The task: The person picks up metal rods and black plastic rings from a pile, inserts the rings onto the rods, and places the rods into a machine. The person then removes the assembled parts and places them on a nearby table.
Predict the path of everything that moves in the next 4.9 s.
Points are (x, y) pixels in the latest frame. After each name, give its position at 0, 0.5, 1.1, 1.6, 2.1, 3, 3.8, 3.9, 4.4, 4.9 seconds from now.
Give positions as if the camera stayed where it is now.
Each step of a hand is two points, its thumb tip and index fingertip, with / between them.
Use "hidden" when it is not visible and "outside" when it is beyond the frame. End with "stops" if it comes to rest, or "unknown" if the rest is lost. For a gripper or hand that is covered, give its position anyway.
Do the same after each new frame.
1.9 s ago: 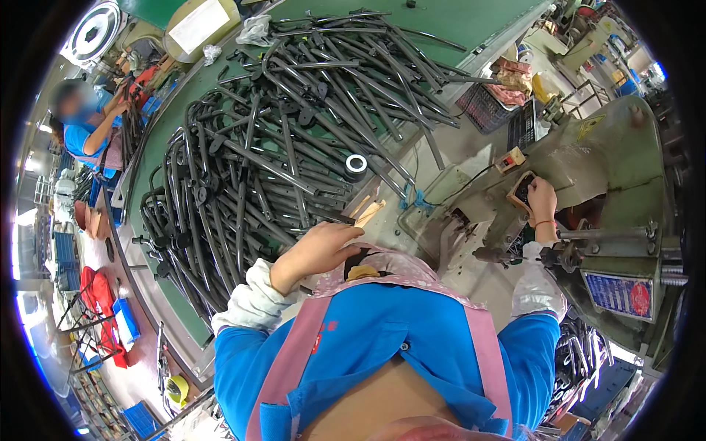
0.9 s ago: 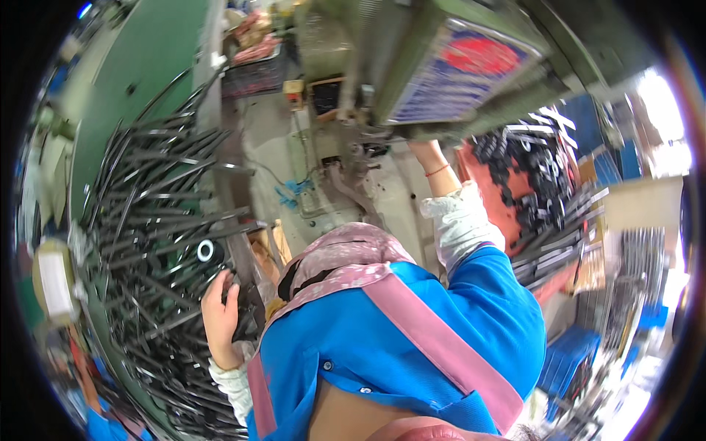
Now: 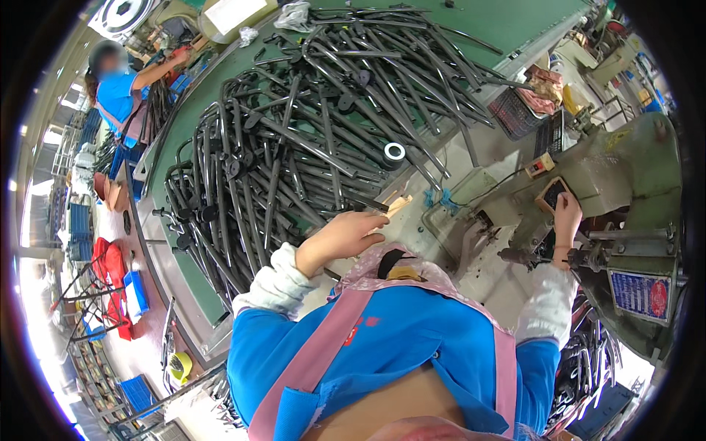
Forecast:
bent dark metal tube with black disc bracket: hidden hidden hidden (234, 193) (319, 165) (448, 175) (492, 253) (492, 258) (484, 245) (470, 234)
black plastic hinge joint with white ring: hidden hidden hidden hidden hidden hidden hidden (535, 388) (551, 375) (541, 321)
left hand: (381, 239)/(386, 222) (350, 240)/(355, 222) (244, 203)/(235, 206) (236, 157)/(234, 152) (303, 161)/(311, 146) (422, 166)/(468, 161) (484, 257)/(514, 252) (487, 266)/(514, 258) (482, 254)/(507, 247) (465, 242)/(496, 236)
right hand: (559, 195)/(562, 194) (562, 188)/(564, 188) (567, 264)/(564, 260) (558, 264)/(555, 260) (542, 255)/(544, 249) (524, 250)/(528, 248) (528, 397)/(537, 392) (534, 389)/(540, 389) (548, 376)/(559, 375) (552, 325)/(553, 309)

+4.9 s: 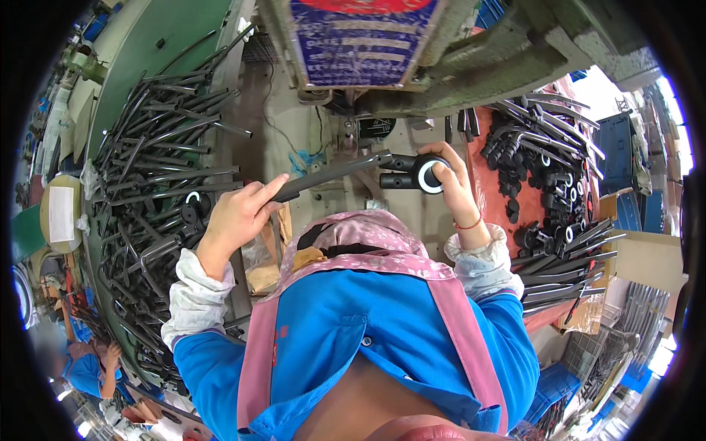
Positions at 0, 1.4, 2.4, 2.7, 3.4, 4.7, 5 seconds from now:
bent dark metal tube with black disc bracket: (265, 200) (240, 163) (251, 156) (231, 156) (225, 161) (217, 201) (229, 194)
black plastic hinge joint with white ring: (421, 174) (382, 139) (386, 143) (407, 141) (405, 138) (365, 167) (369, 180)
left hand: (273, 207)/(285, 175) (252, 169)/(264, 139) (263, 162)/(275, 142) (264, 154)/(262, 136) (264, 154)/(264, 138) (252, 202)/(247, 187) (254, 199)/(251, 185)
right hand: (434, 165)/(423, 151) (387, 127)/(382, 113) (394, 132)/(390, 119) (426, 146)/(410, 129) (425, 143)/(409, 122) (364, 71)/(369, 69) (375, 82)/(379, 79)

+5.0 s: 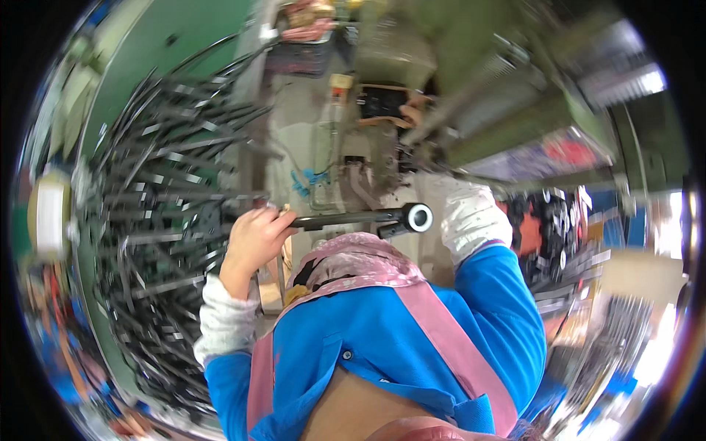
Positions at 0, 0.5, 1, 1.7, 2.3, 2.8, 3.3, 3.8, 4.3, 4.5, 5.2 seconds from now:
bent dark metal tube with black disc bracket: (265, 226) (277, 216) (259, 241) (250, 241) (243, 227) (246, 235) (245, 228) (231, 230) (214, 242) (216, 242) (204, 228)
black plastic hinge joint with white ring: (410, 218) (402, 234) (405, 247) (393, 236) (398, 239) (395, 237) (396, 238) (383, 242) (391, 242) (392, 245) (381, 234)
bent dark metal tube with black end fitting: hidden hidden hidden hidden hidden hidden hidden hidden (180, 129) (179, 119) (165, 167)
left hand: (292, 232)/(290, 217) (294, 230)/(297, 213) (298, 251)/(294, 238) (288, 249)/(284, 237) (294, 244)/(290, 230) (292, 244)/(289, 230) (293, 241)/(289, 228) (279, 246)/(276, 234) (191, 125)/(191, 106) (188, 123)/(193, 113) (238, 203)/(267, 193)
right hand: (405, 116)/(409, 113) (509, 237)/(515, 237) (395, 115)/(398, 109) (395, 108)/(396, 109) (424, 165)/(423, 154) (425, 166)/(423, 157) (420, 170)/(416, 164) (377, 252)/(369, 226) (384, 255)/(379, 237) (380, 260)/(380, 238) (373, 246)/(370, 226)

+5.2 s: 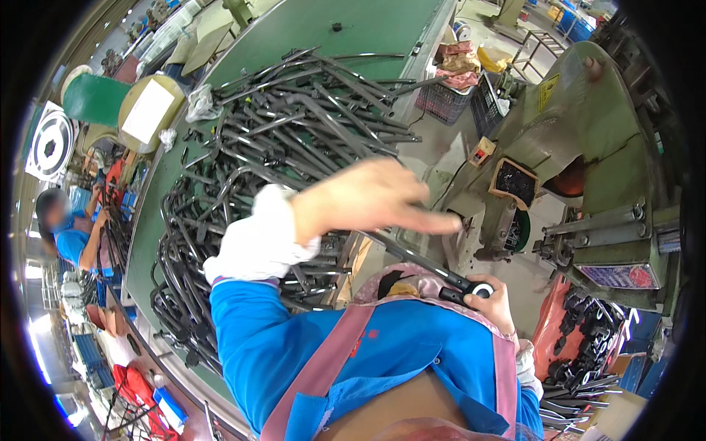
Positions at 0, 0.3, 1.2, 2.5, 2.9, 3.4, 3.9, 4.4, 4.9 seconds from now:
bent dark metal tube with black disc bracket: (325, 209) (344, 208) (364, 196) (366, 203) (378, 212) (403, 199) (415, 177) (419, 179) (423, 186)
black plastic hinge joint with white ring: (474, 292) (481, 281) (472, 276) (475, 279) (488, 286) (523, 278) (527, 255) stops
bent dark metal tube with black end fitting: (353, 143) (346, 266) (345, 232) (367, 243) (402, 261) (437, 241) (444, 217) (446, 219) (451, 223)
left hand: (401, 211)/(437, 218) (427, 287)/(464, 291) (372, 251)/(386, 241) (402, 266)/(421, 256) (401, 252)/(430, 231) (427, 228)/(451, 219) (436, 207)/(458, 197) (437, 208)/(459, 196) (450, 223)/(468, 218)
right hand: (465, 299)/(468, 281) (471, 288)/(475, 270) (466, 277)/(469, 263) (467, 282)/(471, 266) (483, 286)/(484, 273) (535, 265)/(531, 256) (538, 246)/(542, 234) (544, 245)/(549, 235) (548, 244)/(553, 232)

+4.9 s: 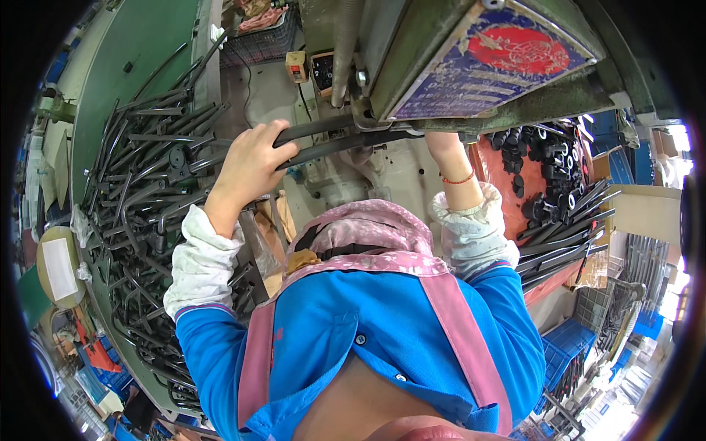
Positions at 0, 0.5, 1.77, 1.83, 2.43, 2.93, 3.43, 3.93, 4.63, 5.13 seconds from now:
bent dark metal tube with black disc bracket: (229, 154) (226, 155) (236, 151) (235, 152) (236, 155) (240, 205) (258, 230) (261, 222) (261, 213) (265, 216)
black plastic hinge joint with white ring: (402, 133) hidden (395, 132) (395, 133) (397, 132) (418, 181) (421, 200) (421, 202) (425, 211) (424, 238)
bent dark metal tube with black end fitting: (281, 163) (278, 163) (269, 165) (268, 167) (263, 169) (273, 223) (293, 246) (294, 242) (290, 236) (290, 242)
left hand: (283, 162)/(293, 146) (295, 175)/(291, 153) (241, 177)/(234, 140) (239, 173)/(234, 143) (240, 172)/(234, 150) (254, 224)/(253, 197) (286, 245)/(279, 222) (284, 241)/(280, 220) (282, 237)/(280, 207) (281, 236)/(286, 211)
right hand: (415, 103)/(412, 88) (405, 117)/(403, 100) (404, 108)/(404, 86) (404, 109)/(404, 87) (402, 108)/(404, 85) (413, 100)/(411, 85) (343, 65)/(350, 64) (351, 64)/(350, 58) (385, 131)/(385, 135) (384, 160)/(392, 153)

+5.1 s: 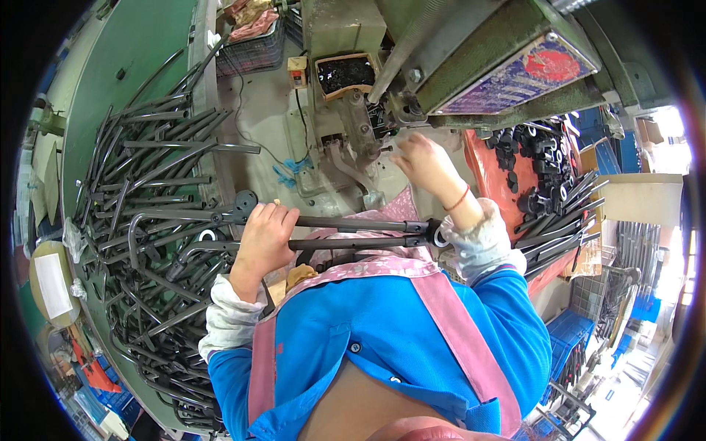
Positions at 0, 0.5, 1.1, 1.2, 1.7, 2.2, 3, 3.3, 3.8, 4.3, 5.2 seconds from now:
bent dark metal tube with black disc bracket: (274, 219) (347, 208) (384, 217) (387, 217) (414, 232) (435, 235) (431, 233) (435, 232) (451, 237) (456, 241) (413, 195)
black plastic hinge joint with white ring: (432, 233) (492, 212) (491, 201) (491, 203) (511, 213) hidden hidden hidden hidden hidden (502, 202)
bent dark metal tube with black end fitting: (300, 245) (357, 232) (401, 228) (404, 229) (426, 244) (445, 248) (435, 250) (437, 250) (454, 256) (457, 259) (411, 217)
slightly curved flat dark tube: hidden (544, 241) (544, 241) (544, 241) (587, 208) (533, 194) (507, 192) (504, 185) (518, 190) (524, 199) (510, 157)
left hand: (290, 240)/(295, 214) (344, 227)/(339, 183) (365, 227)/(362, 199) (367, 226)/(365, 199) (389, 241)/(400, 210) (414, 257)/(420, 217) (404, 250)/(413, 215) (408, 251)/(417, 213) (429, 256)/(435, 213) (428, 251)/(443, 213) (393, 219)/(395, 170)
right hand: (390, 160)/(397, 153) (398, 228)/(392, 209) (542, 255)/(544, 245) (539, 254)/(541, 245) (583, 202)/(592, 191) (494, 199)/(490, 188) (454, 207)/(445, 195) (456, 205)/(446, 192) (474, 207)/(464, 191) (477, 218)/(466, 204) (436, 177)/(423, 161)

